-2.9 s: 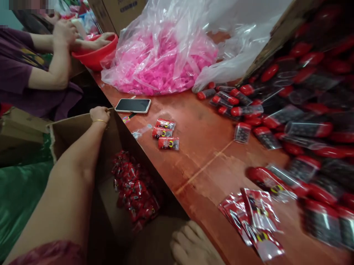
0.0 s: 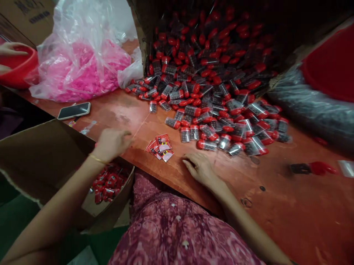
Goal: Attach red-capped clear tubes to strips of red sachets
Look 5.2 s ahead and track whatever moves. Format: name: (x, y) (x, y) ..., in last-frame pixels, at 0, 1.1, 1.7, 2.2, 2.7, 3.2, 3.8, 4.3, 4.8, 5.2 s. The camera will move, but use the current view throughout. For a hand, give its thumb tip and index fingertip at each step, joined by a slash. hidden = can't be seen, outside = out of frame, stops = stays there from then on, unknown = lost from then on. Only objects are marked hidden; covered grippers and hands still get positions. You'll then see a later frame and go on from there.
red-capped clear tube: (206, 146) (206, 146) (206, 146) (198, 149) (198, 163) (199, 167) (194, 162) (187, 153) (185, 149) (118, 139)
red printed sachet sleeve: hidden (177, 140) (179, 146) (171, 142) (173, 145) (180, 147) (184, 149) (180, 147) (181, 146) (118, 139)
right hand: (184, 160)/(182, 160) (186, 145)/(179, 148) (192, 146)/(187, 149) (199, 147)/(190, 145) (192, 164)/(206, 157) (200, 167)/(193, 162) (194, 165)/(191, 159) (190, 157)/(192, 158) (188, 158)/(188, 161) (198, 147)/(202, 141)

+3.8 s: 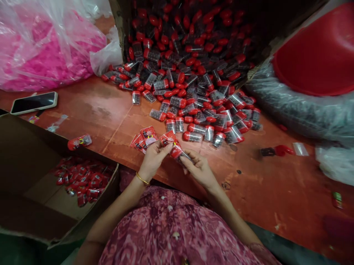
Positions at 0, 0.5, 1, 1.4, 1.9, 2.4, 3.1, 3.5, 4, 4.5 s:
red-capped clear tube: (180, 155) (172, 146) (168, 143) (92, 136) stops
red printed sachet sleeve: (169, 142) (165, 141) (164, 140) (92, 136) stops
red-capped clear tube: (192, 137) (192, 137) (192, 137) (189, 136) (189, 147) (184, 140) (190, 141) (191, 142) (192, 149) (187, 153)
red printed sachet sleeve: hidden hidden hidden hidden hidden (163, 131) (175, 131) (178, 138) (173, 137) (173, 142)
left hand: (175, 146)/(173, 143) (178, 143)/(176, 144) (177, 144)/(177, 146) (95, 131)/(106, 127) (147, 136)/(147, 133) (160, 133)/(162, 131) (179, 138)/(175, 144) (179, 139)/(175, 147) (178, 133)/(173, 139) (174, 133)/(171, 142)
right hand: (180, 158)/(177, 152) (176, 150)/(178, 150) (173, 151)/(174, 154) (184, 139)/(187, 133) (185, 150)/(189, 141) (178, 138)/(181, 136) (178, 139)/(184, 137) (180, 140)/(184, 139) (190, 142)/(186, 139) (180, 162)/(184, 144)

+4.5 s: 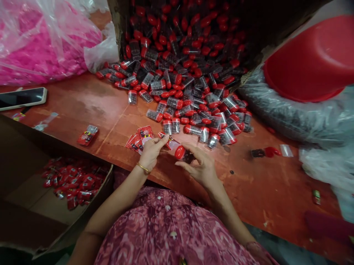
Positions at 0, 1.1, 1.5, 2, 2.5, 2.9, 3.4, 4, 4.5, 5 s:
red-capped clear tube: (184, 155) (179, 149) (177, 143) (170, 139) (99, 129) stops
red printed sachet sleeve: (170, 144) (168, 136) (168, 135) (167, 136) (99, 129) stops
red-capped clear tube: (176, 125) (176, 125) (176, 125) (176, 125) (175, 126) (164, 131) (174, 137) (181, 137) (182, 139) (184, 148)
red printed sachet sleeve: hidden hidden hidden hidden hidden hidden (162, 131) (165, 134) (164, 138) (167, 138)
left hand: (172, 134)/(169, 143) (177, 141)/(171, 139) (178, 140)/(172, 140) (176, 141)/(173, 144) (119, 121)/(128, 123) (149, 136)/(149, 134) (158, 134)/(159, 130) (170, 136)/(164, 143) (168, 135)/(165, 139) (166, 131)/(164, 136)
right hand: (177, 163)/(181, 145) (173, 151)/(176, 141) (177, 146)/(177, 146) (172, 146)/(175, 146) (177, 133)/(175, 126) (165, 136)/(167, 128) (165, 134)/(168, 133) (170, 137)/(173, 141) (174, 141)/(175, 139) (178, 155)/(181, 138)

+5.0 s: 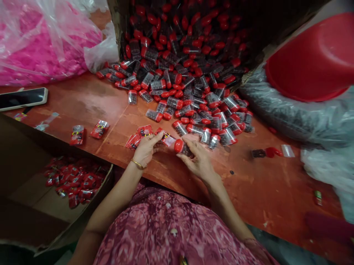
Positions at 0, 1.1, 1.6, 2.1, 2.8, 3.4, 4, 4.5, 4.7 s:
red-capped clear tube: (183, 149) (179, 151) (178, 145) (176, 144) (167, 139) (98, 131) stops
red printed sachet sleeve: (166, 138) (167, 139) (165, 131) (163, 136) (160, 134) (98, 131) stops
left hand: (166, 131)/(164, 136) (168, 135)/(166, 138) (173, 138)/(170, 138) unknown
right hand: (178, 155)/(180, 138) (179, 155)/(178, 142) (177, 150)/(177, 137) (177, 148)/(176, 136) (172, 145)/(176, 142) (176, 132)/(178, 127) (173, 138)/(175, 131) (165, 136)/(165, 145) (165, 139)/(165, 148)

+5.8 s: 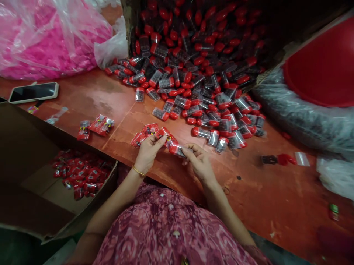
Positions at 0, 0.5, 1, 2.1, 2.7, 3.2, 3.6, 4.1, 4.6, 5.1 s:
red-capped clear tube: (178, 150) (174, 144) (167, 140) (131, 121) stops
red printed sachet sleeve: (166, 138) (167, 138) (162, 136) (131, 121) stops
red-capped clear tube: (161, 114) (161, 114) (161, 114) (162, 120) (179, 136) (182, 135) (183, 134) (183, 134) (181, 136) (183, 139)
red printed sachet sleeve: hidden hidden hidden hidden hidden hidden (156, 128) (159, 134) (159, 135) (161, 138)
left hand: (171, 137)/(167, 138) (175, 140)/(170, 141) (173, 139)/(168, 140) (133, 120)/(137, 120) (155, 132)/(154, 130) (156, 131)/(156, 129) (158, 125)/(157, 123) (164, 136)/(161, 142) (164, 134)/(160, 138) (164, 134)/(163, 139)
right hand: (182, 149)/(182, 151) (177, 145)/(179, 147) (174, 147)/(173, 146) (170, 122)/(163, 116) (176, 143)/(170, 139) (170, 146)/(164, 145) (170, 140)/(167, 137) (166, 134)/(167, 145) (177, 133)/(180, 143) (186, 141)/(186, 141)

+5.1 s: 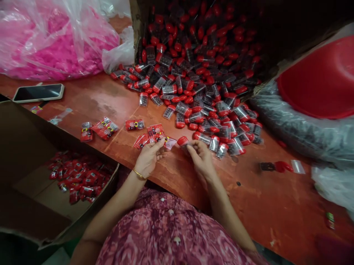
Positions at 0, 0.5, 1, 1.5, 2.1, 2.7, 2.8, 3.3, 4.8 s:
red-capped clear tube: (185, 144) (184, 157) (183, 153) (174, 145) (170, 142) (94, 146) stops
red printed sachet sleeve: (165, 142) (169, 143) (175, 145) (167, 139) (168, 140) (94, 146) stops
red printed sachet sleeve: hidden hidden hidden hidden hidden hidden hidden (156, 130) (171, 128)
left hand: (168, 138)/(166, 142) (175, 143)/(173, 147) (182, 151)/(177, 148) (177, 142)/(174, 147) (177, 143)/(176, 145) (92, 124)/(104, 115) (94, 125)/(109, 117) (123, 125)/(122, 119) (171, 133)/(169, 128)
right hand: (188, 145)/(188, 145) (187, 157)/(185, 154) (188, 151)/(188, 149) (179, 149)/(181, 147) (172, 149)/(181, 149) (182, 148)/(180, 152) (176, 146)/(175, 147) (147, 156)/(149, 138) (179, 132)/(175, 133)

